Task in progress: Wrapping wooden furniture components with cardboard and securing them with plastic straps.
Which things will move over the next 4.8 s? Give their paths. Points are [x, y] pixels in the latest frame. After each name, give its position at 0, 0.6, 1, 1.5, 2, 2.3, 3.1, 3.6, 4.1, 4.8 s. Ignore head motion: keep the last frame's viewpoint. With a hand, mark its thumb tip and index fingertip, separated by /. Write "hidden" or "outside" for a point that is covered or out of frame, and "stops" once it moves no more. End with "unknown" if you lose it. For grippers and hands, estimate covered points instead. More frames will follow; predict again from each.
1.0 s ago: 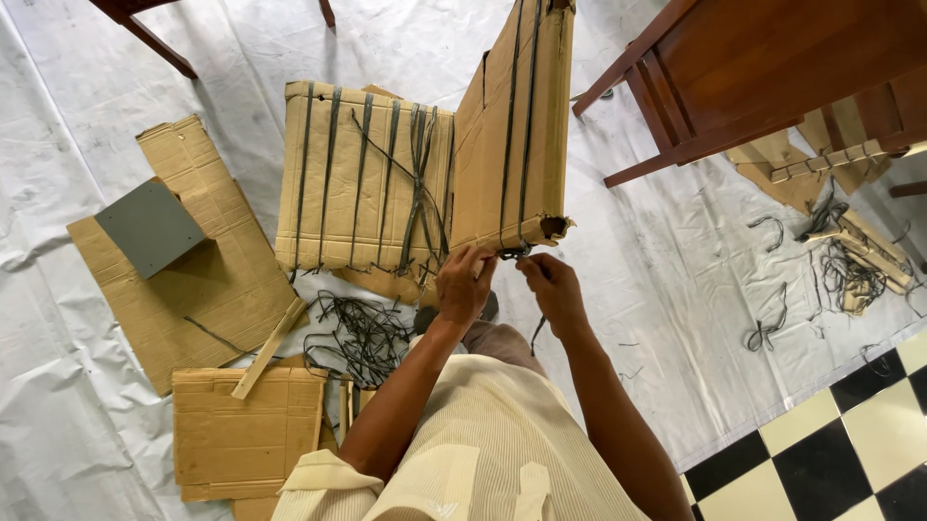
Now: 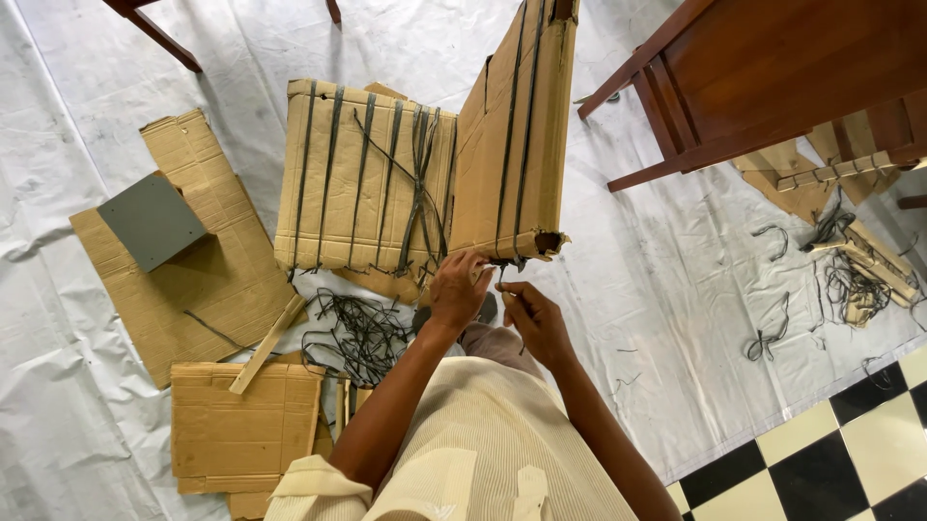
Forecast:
left hand: [489, 267]/[482, 261] [505, 267]/[496, 263] [505, 261]/[496, 257] [500, 265]/[487, 256] [496, 263]/[484, 259] [473, 276]/[467, 273] [419, 217]/[414, 201] [422, 172]/[420, 156] [413, 165]/[405, 155] [418, 212]/[430, 208]
right hand: [508, 297]/[499, 290] [497, 306]/[491, 297] [489, 292]/[485, 281] [487, 279]/[491, 274] [512, 290]/[517, 275] [521, 294]/[522, 284] [480, 320]/[479, 318] [454, 299]/[456, 302] [447, 287]/[451, 290] [422, 216]/[430, 212]

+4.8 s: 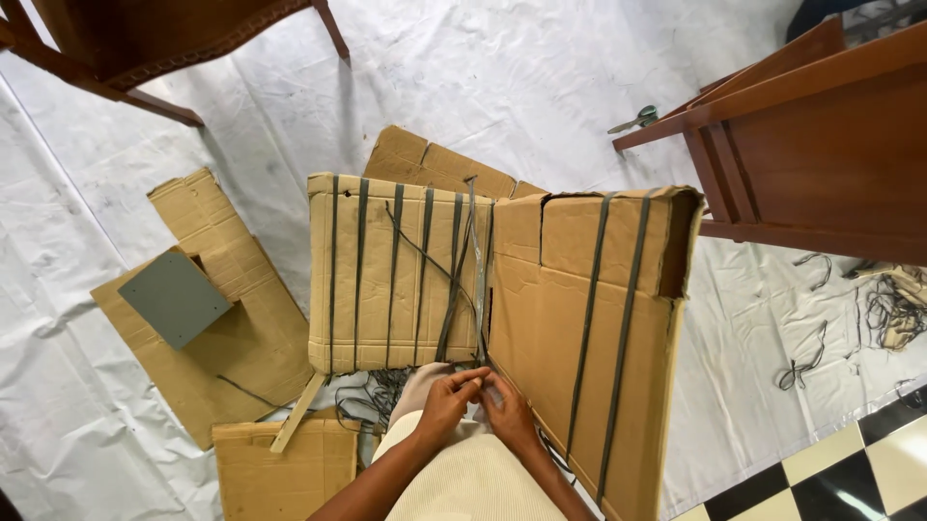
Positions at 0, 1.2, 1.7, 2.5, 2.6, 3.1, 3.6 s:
dark gray plastic strap: [478, 289] [686, 245] [578, 187] [547, 254] [544, 260] [544, 294] [550, 348]
left hand: [476, 384]/[487, 371] [524, 273]/[537, 282] [531, 226]/[539, 228] [539, 322]/[544, 302] [536, 330]/[540, 309] [536, 402]/[536, 379] [532, 450]/[528, 436]
right hand: [481, 389]/[486, 376] [791, 320]/[769, 304] [662, 242]/[650, 245] [599, 344]/[594, 346] [599, 353]/[594, 355] [582, 381]/[580, 379] [608, 443]/[603, 429]

